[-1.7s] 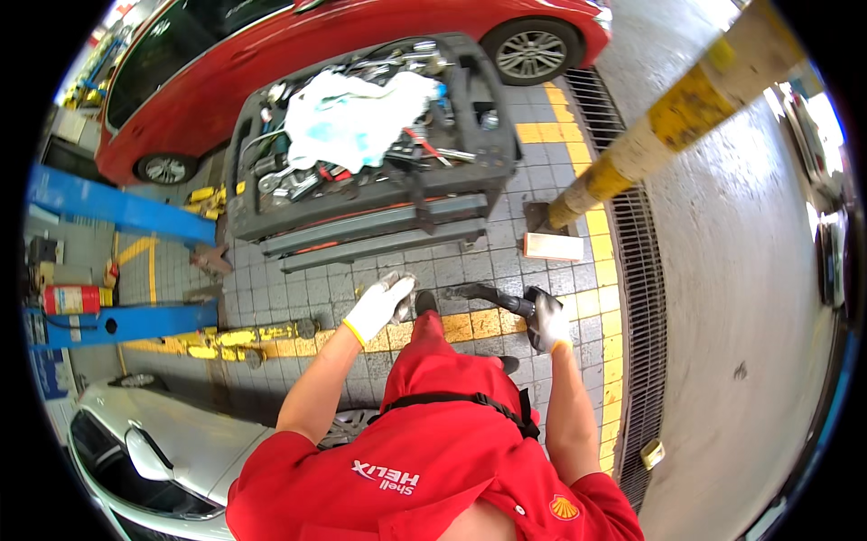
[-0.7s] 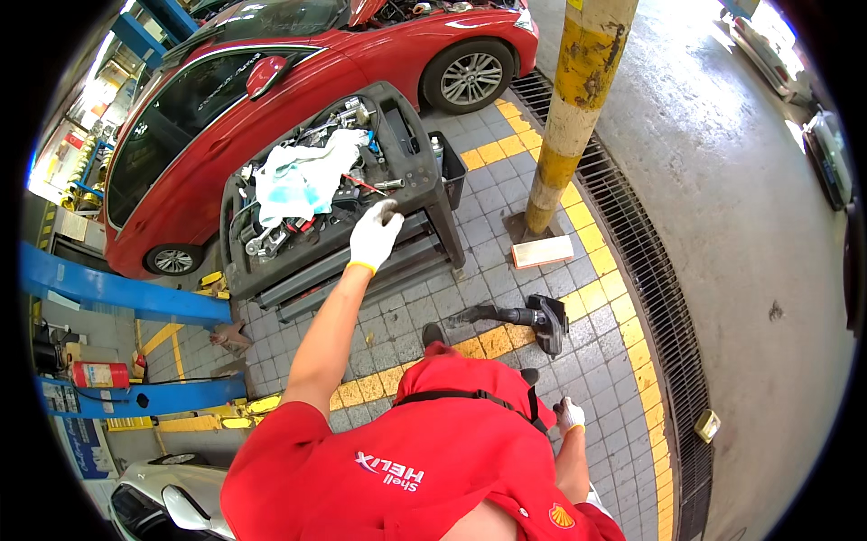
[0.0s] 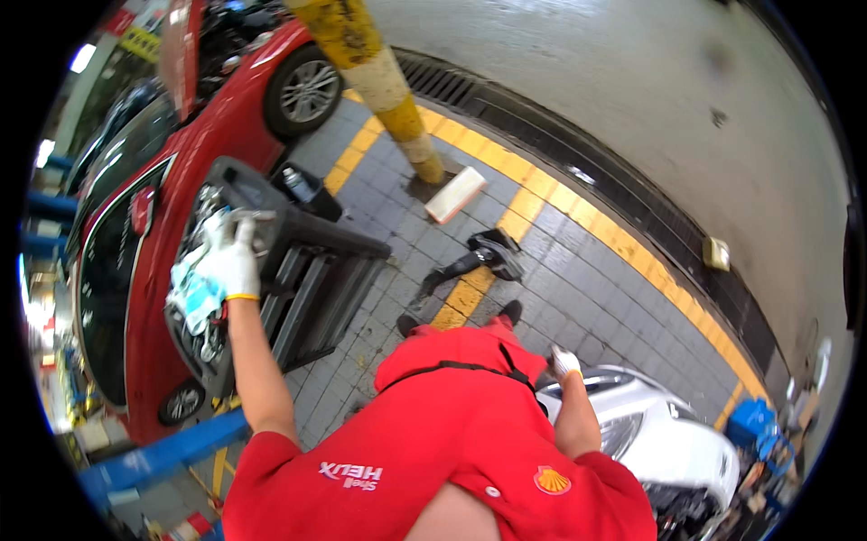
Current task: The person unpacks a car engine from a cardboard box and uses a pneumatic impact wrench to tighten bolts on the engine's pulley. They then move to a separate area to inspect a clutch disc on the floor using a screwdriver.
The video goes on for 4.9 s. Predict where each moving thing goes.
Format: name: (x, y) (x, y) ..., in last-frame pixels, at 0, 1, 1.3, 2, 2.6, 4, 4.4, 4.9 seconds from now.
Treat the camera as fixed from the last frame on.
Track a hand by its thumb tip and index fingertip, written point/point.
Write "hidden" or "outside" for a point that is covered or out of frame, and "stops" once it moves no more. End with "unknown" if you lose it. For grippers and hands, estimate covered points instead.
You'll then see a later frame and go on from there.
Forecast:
long silver spark plug socket: (255, 215) (487, 180) (481, 186) (515, 200) hidden hidden hidden (821, 384)
left hand: (249, 219)/(252, 216) (479, 179)/(478, 153) (482, 172)/(494, 168) (528, 192)/(525, 195) (691, 205)/(691, 204) (792, 323)/(791, 322) (798, 329)/(798, 328) (821, 384)/(820, 381)
right hand: (552, 347)/(550, 354) (574, 365)/(566, 370) (589, 352)/(584, 354) (637, 342)/(632, 351) (647, 370)/(637, 369) (758, 409)/(751, 413) (801, 394)/(798, 393) (822, 386)/(819, 385)

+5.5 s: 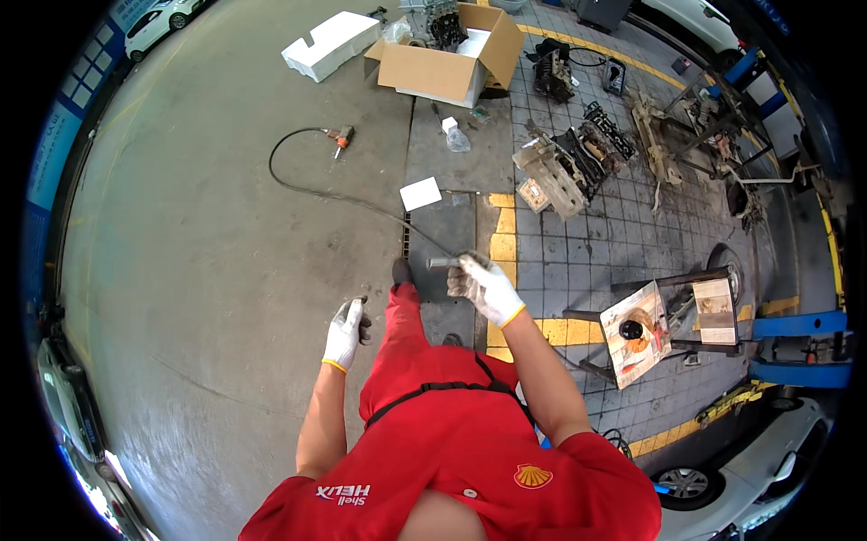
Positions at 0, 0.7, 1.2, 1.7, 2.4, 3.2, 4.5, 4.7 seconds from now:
long silver spark plug socket: (446, 262) (502, 158) hidden hidden hidden hidden hidden hidden
left hand: (359, 304)/(366, 304) (326, 212)/(327, 214) (369, 158)/(368, 162) (354, 149)/(350, 156) (356, 150)/(353, 157) (431, 101)/(426, 107) (347, 98)/(347, 100) (382, 88)/(382, 91)
right hand: (465, 263)/(459, 261) (511, 163)/(505, 163) (540, 185)/(540, 200) (554, 174)/(558, 185) (553, 175)/(562, 183) (555, 183)/(568, 193) (497, 124)/(510, 139) (512, 141)/(522, 158)

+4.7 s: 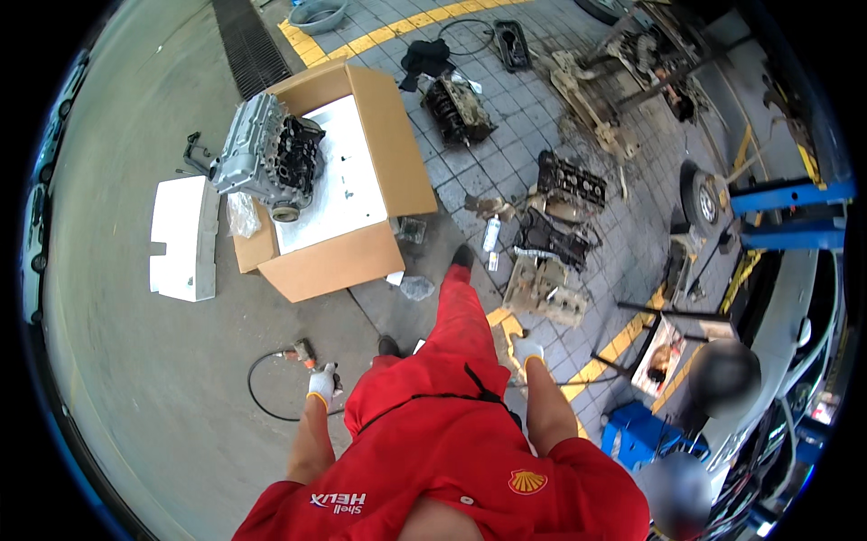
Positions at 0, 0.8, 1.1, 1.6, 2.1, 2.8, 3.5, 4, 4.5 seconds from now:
crankshaft pulley bolt with washer: hidden hidden hidden (394, 82) (384, 67) (412, 24) (321, 168) (289, 249) (275, 247)
large cardboard box: (329, 183) (329, 183) (328, 177) (326, 170) (336, 161) (286, 231) stops
left hand: (331, 363)/(335, 367) (367, 161)/(347, 169) (373, 116)/(352, 125) (368, 128)/(356, 126) (371, 124)/(355, 123) (386, 212)/(368, 214) (303, 321)/(302, 328) (241, 330)/(242, 329) (205, 201)/(207, 190)
right hand: (511, 333)/(523, 331) (571, 119)/(571, 120) (434, 60)/(439, 64) (396, 84)/(400, 79) (389, 62)/(385, 65) (422, 20)/(407, 23) (330, 168)/(324, 166) (294, 255)/(293, 255) (276, 250)/(277, 249)

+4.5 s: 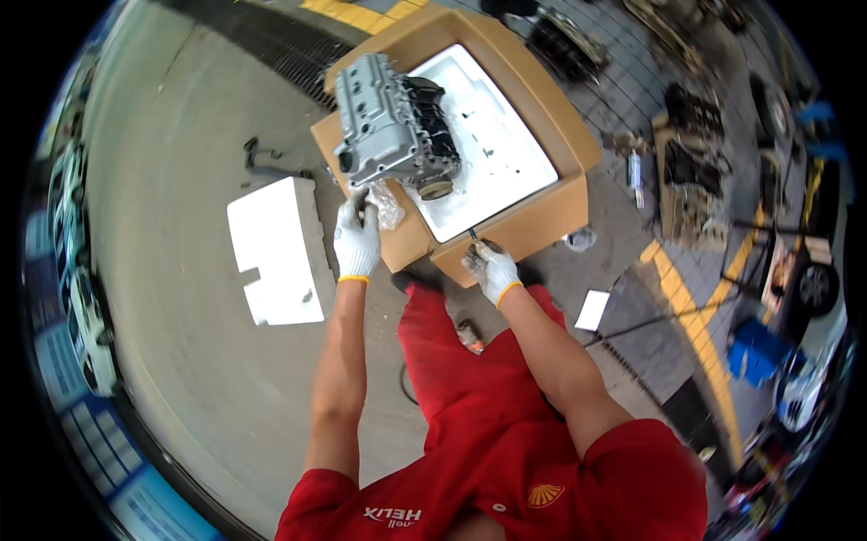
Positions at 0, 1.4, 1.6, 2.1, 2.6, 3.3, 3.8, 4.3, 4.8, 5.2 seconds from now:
crankshaft pulley bolt with washer: (474, 238) (428, 190) (431, 191) hidden hidden hidden hidden hidden hidden hidden
left hand: (367, 208)/(361, 193) (390, 109)/(380, 92) (390, 106)/(378, 90) (387, 104)/(379, 85) (377, 110)/(378, 86) (361, 107)/(369, 79) (385, 104)/(376, 91) (381, 113)/(378, 85) (377, 113)/(375, 85) (374, 120)/(379, 90)
right hand: (477, 242)/(477, 240) (426, 192)/(433, 194) (429, 193)/(435, 195) (429, 191)/(432, 194) (431, 187)/(426, 194) (429, 191)/(431, 194) (436, 192)/(427, 195) (436, 191)/(435, 192) (435, 191)/(431, 196) (434, 189)/(428, 195)

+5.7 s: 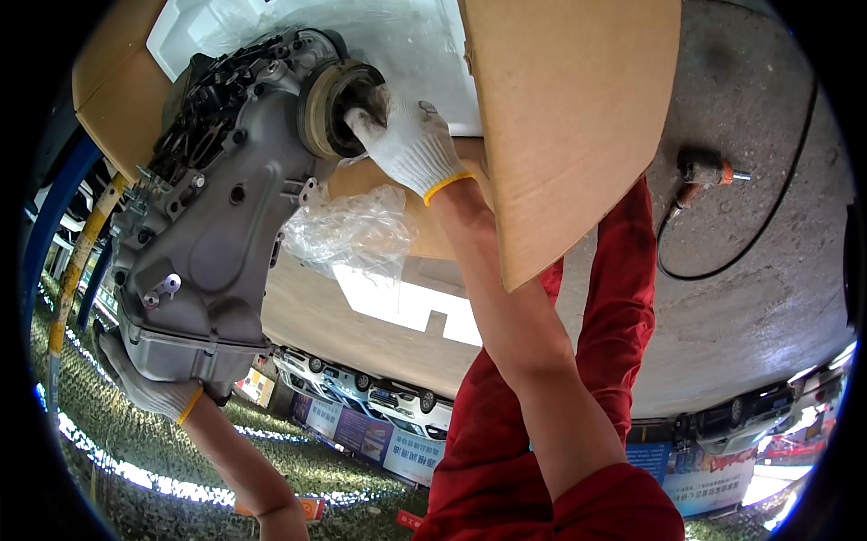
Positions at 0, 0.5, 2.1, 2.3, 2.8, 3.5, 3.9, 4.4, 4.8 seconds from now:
short dark impact socket: hidden hidden hidden hidden hidden hidden hidden (281, 330) (318, 193)
orange and gray pneumatic impact wrench: (703, 170) (703, 170) (695, 162) (672, 161) (663, 220) (744, 282) (778, 312) (533, 111) (473, 91)
slim chrome socket: (741, 174) (741, 174) (739, 177) (722, 159) hidden hidden (740, 157) stops
large cardboard box: (413, 108) (413, 108) (413, 108) (413, 108) (413, 108) (413, 108) (413, 108) (413, 108) (335, 17)
left hand: (132, 353)/(101, 330) (132, 351)/(100, 328) (690, 190)/(699, 181) (716, 157)/(692, 138) (700, 136)/(683, 148) (754, 353)/(763, 317) (617, 504)/(693, 447) (322, 235)/(389, 150) (568, 142)/(559, 121)
right hand: (352, 113)/(373, 107) (349, 105)/(373, 116) (685, 181)/(714, 181) (674, 192)/(701, 184) (663, 256)/(690, 238) (694, 349)/(719, 327) (685, 406)/(724, 382) (477, 368)/(459, 319) (443, 222)/(434, 199)

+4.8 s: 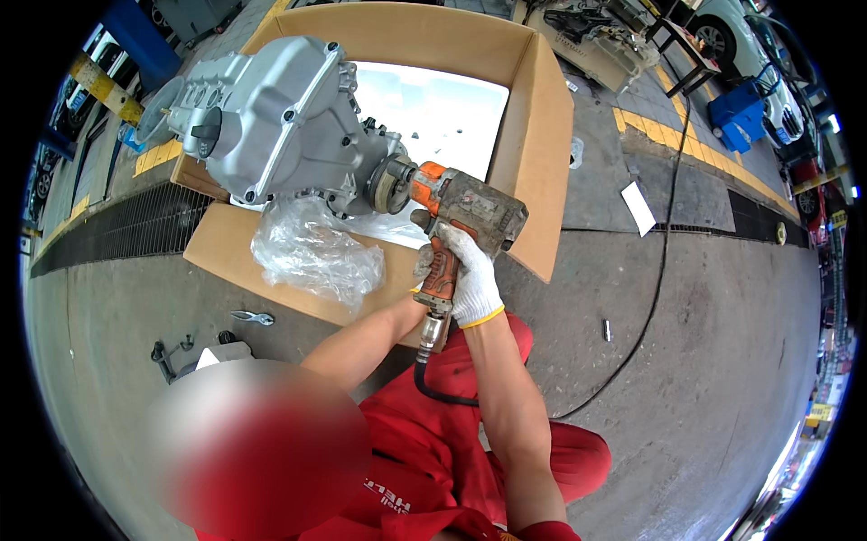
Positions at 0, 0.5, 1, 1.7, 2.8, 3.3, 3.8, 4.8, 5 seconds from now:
short dark impact socket: (401, 176) (404, 173) (406, 170) (407, 171) (396, 195) (407, 192) (404, 192) (404, 190) (397, 189)
orange and gray pneumatic impact wrench: (461, 216) (448, 211) (450, 214) (452, 218) (443, 232) (450, 233) (451, 231) (449, 229) (445, 224)
large cardboard box: (406, 156) (438, 180) (434, 175) (421, 166) (410, 155) stops
left hand: (488, 288)/(479, 287) (472, 245)/(464, 242) (433, 301)/(429, 304) (429, 296)/(433, 296) (410, 184)/(431, 194) (416, 189)/(437, 196) (411, 188)/(436, 194) (411, 184)/(435, 193) (404, 189)/(431, 198)
right hand: (453, 229)/(447, 224) (428, 218)/(419, 214) (447, 214)/(434, 209) (451, 216)/(431, 212) (446, 234)/(435, 228) (446, 232)/(432, 230) (443, 233)/(437, 234) (439, 231)/(430, 226) (436, 227)/(424, 221)

